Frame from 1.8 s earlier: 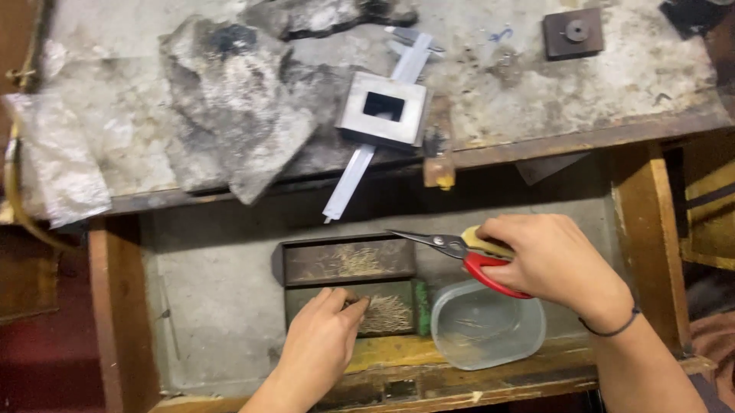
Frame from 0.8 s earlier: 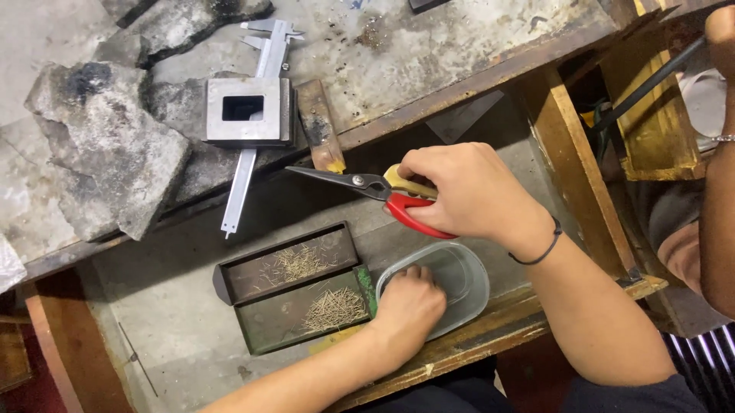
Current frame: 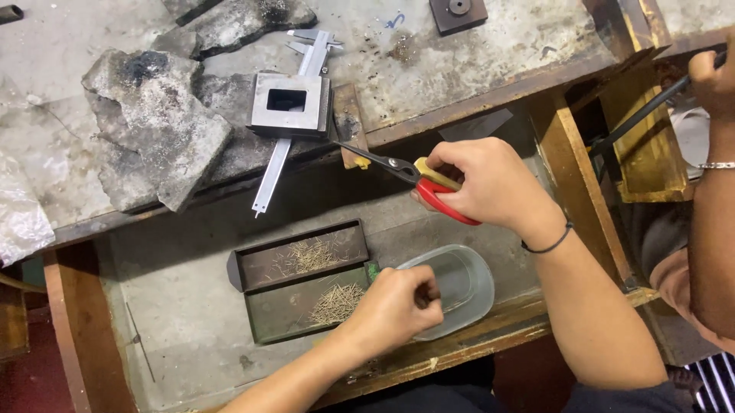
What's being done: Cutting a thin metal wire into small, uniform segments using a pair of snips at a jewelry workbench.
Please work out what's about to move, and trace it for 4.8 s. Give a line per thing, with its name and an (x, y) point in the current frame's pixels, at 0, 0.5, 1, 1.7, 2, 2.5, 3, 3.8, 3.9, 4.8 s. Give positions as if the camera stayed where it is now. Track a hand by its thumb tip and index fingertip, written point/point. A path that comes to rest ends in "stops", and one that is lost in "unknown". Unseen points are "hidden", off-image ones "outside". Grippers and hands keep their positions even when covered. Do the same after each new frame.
snips with red and yellow handles: (416, 176) (388, 224) (346, 314) (346, 316) (350, 304) (345, 308) (346, 302) (334, 300) (336, 299) (330, 300)
small bunch of thin gold wires: hidden (365, 286) (312, 277) (310, 281) (315, 279) (320, 277) (321, 271) stops
left hand: (431, 308)/(433, 307) (373, 277)/(343, 278) (314, 276)/(283, 283) (316, 281)/(286, 283) (318, 280)/(292, 282) (312, 281)/(313, 234) (314, 273)/(313, 241) (318, 274)/(317, 232) (315, 273)/(315, 229) (322, 273)/(322, 260)
right hand: (422, 190)/(434, 182) (380, 252)/(391, 230) (317, 305)/(333, 281) (318, 309)/(323, 281) (321, 304)/(330, 281) (322, 298)/(319, 267) (322, 292)/(319, 259) (316, 299)/(319, 268) (318, 298)/(321, 265) (315, 292)/(317, 269)

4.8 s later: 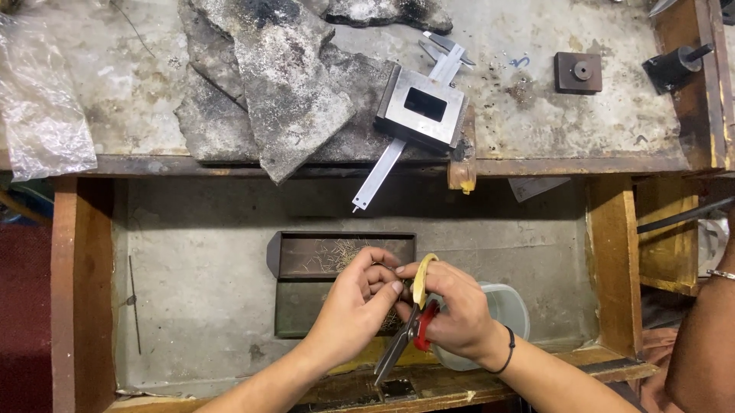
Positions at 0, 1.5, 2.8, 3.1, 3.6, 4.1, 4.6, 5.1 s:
snips with red and yellow handles: (415, 317) (414, 308) (417, 324) (421, 326) (423, 326) stops
left hand: (399, 284)/(400, 270) (400, 280)/(408, 276) (405, 285)/(407, 277) (398, 280)/(407, 269) (405, 288)/(406, 285) (401, 285)/(400, 286) (400, 283)/(402, 287) (399, 279)/(403, 281)

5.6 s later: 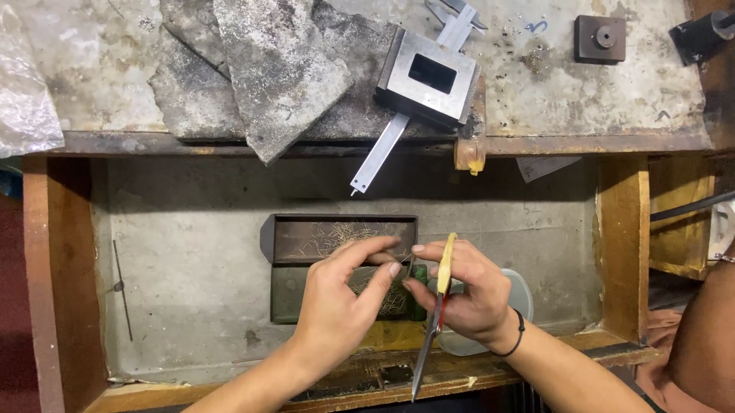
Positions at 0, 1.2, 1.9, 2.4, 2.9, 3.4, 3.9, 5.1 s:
snips with red and yellow handles: (436, 313) (424, 315) (426, 311) (445, 263) (440, 263) (438, 256) (443, 258) (449, 249)
left hand: (395, 267)/(399, 242) (398, 270)/(403, 266) (400, 271)/(402, 267) (405, 276)/(408, 272) (401, 274)/(406, 268) (403, 278)/(406, 271) (401, 280)/(406, 277) (393, 276)/(406, 271)
right hand: (408, 284)/(431, 272) (401, 285)/(417, 275) (398, 295)/(421, 273) (410, 269)/(429, 259) (409, 270)/(425, 250) (406, 272)/(419, 252) (409, 274)/(421, 253) (418, 268)/(430, 247)

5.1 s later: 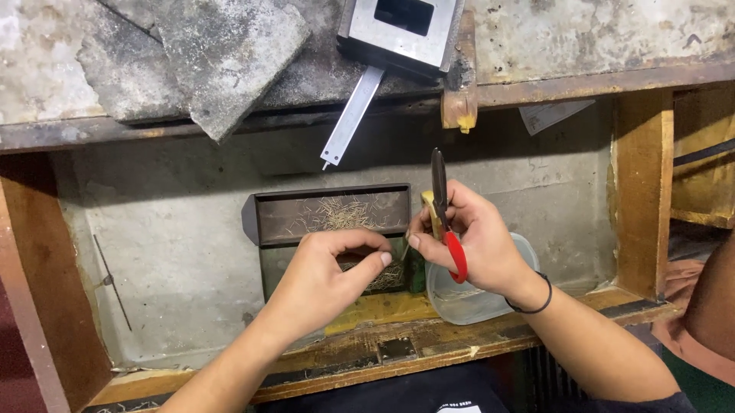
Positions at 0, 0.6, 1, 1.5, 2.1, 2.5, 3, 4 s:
snips with red and yellow handles: (442, 219) (428, 230) (426, 224) (424, 285) (417, 287) (476, 230) (482, 234) (442, 285)
small bunch of thin gold wires: (405, 250) (398, 248) (396, 248) (388, 249) (388, 255) (437, 214) (448, 216) (417, 247)
left hand: (380, 253)/(395, 248) (385, 259)/(394, 230) (392, 261)/(398, 220) (385, 257)/(381, 202) (387, 259)/(386, 208) (374, 310)/(362, 298) (369, 299)/(358, 300) (412, 243)/(422, 231)
right hand: (410, 242)/(421, 218) (398, 250)/(410, 226) (392, 253)/(406, 228) (384, 269)/(407, 252) (379, 271)/(404, 257) (428, 237)/(465, 207) (435, 240)/(476, 211) (402, 265)/(415, 231)

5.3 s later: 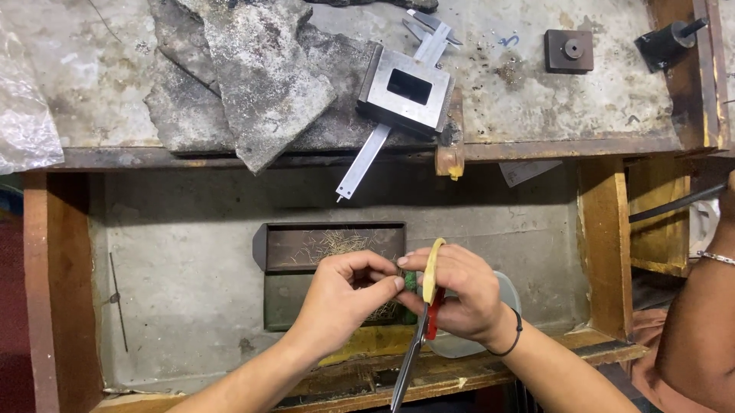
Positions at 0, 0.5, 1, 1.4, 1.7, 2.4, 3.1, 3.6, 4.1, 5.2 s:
snips with red and yellow handles: (425, 314) (419, 316) (424, 304) (435, 268) (449, 251) (452, 242) (383, 211) (453, 261) (442, 287) (419, 266)
small bunch of thin gold wires: (401, 276) (399, 276) (397, 276) (396, 275) (406, 272) (406, 271) (342, 244) (341, 220) stops
left hand: (402, 279)/(401, 283) (400, 280)/(400, 280) (398, 281)/(397, 285) (398, 279)/(395, 290) (400, 283)/(393, 285) (404, 281)/(400, 283) (337, 253)/(335, 260) (337, 230)/(332, 239) (339, 226)/(333, 231) (338, 224)/(332, 229)
right hand: (397, 297)/(413, 276) (394, 294)/(409, 279) (391, 301)/(399, 266) (399, 274)/(430, 263) (412, 262)/(430, 249) (413, 257)/(431, 245) (345, 227)/(374, 213) (419, 268)/(434, 244) (418, 290)/(426, 275) (407, 294)/(417, 284)

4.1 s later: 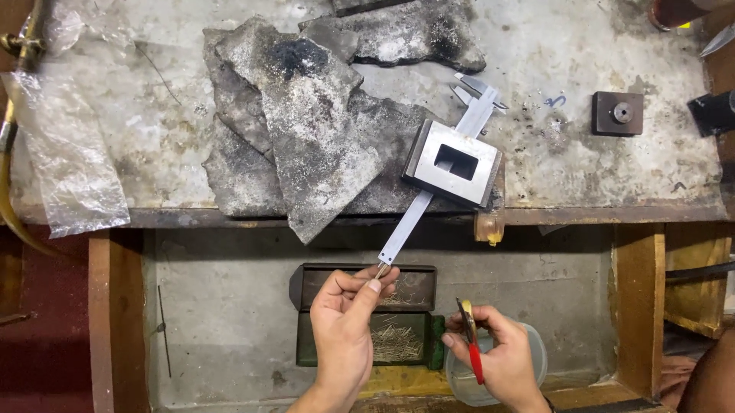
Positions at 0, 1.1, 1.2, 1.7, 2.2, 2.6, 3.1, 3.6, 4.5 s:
snips with red and yellow handles: (471, 336) (451, 319) (450, 318) (444, 309) (440, 305) (438, 306) (437, 322) (431, 337) (441, 312)
small bunch of thin gold wires: (380, 273) (382, 272) (382, 272) (382, 270) (381, 271) (381, 271) (381, 288) (374, 309) (367, 334)
left hand: (378, 283)/(372, 288) (378, 281)/(372, 288) (379, 282)/(372, 289) (379, 280)/(373, 287) (378, 280)/(372, 288) (378, 280)/(372, 286) (377, 298)/(371, 307) (372, 314)/(363, 325) (362, 339)/(358, 346)
right hand: (447, 337)/(455, 322) (439, 349)/(447, 335) (436, 347)/(454, 335) (431, 337)/(445, 328) (429, 334)/(442, 323) (424, 331)/(443, 323) (424, 341)/(453, 336) (422, 353)/(449, 351) (445, 329)/(477, 329)

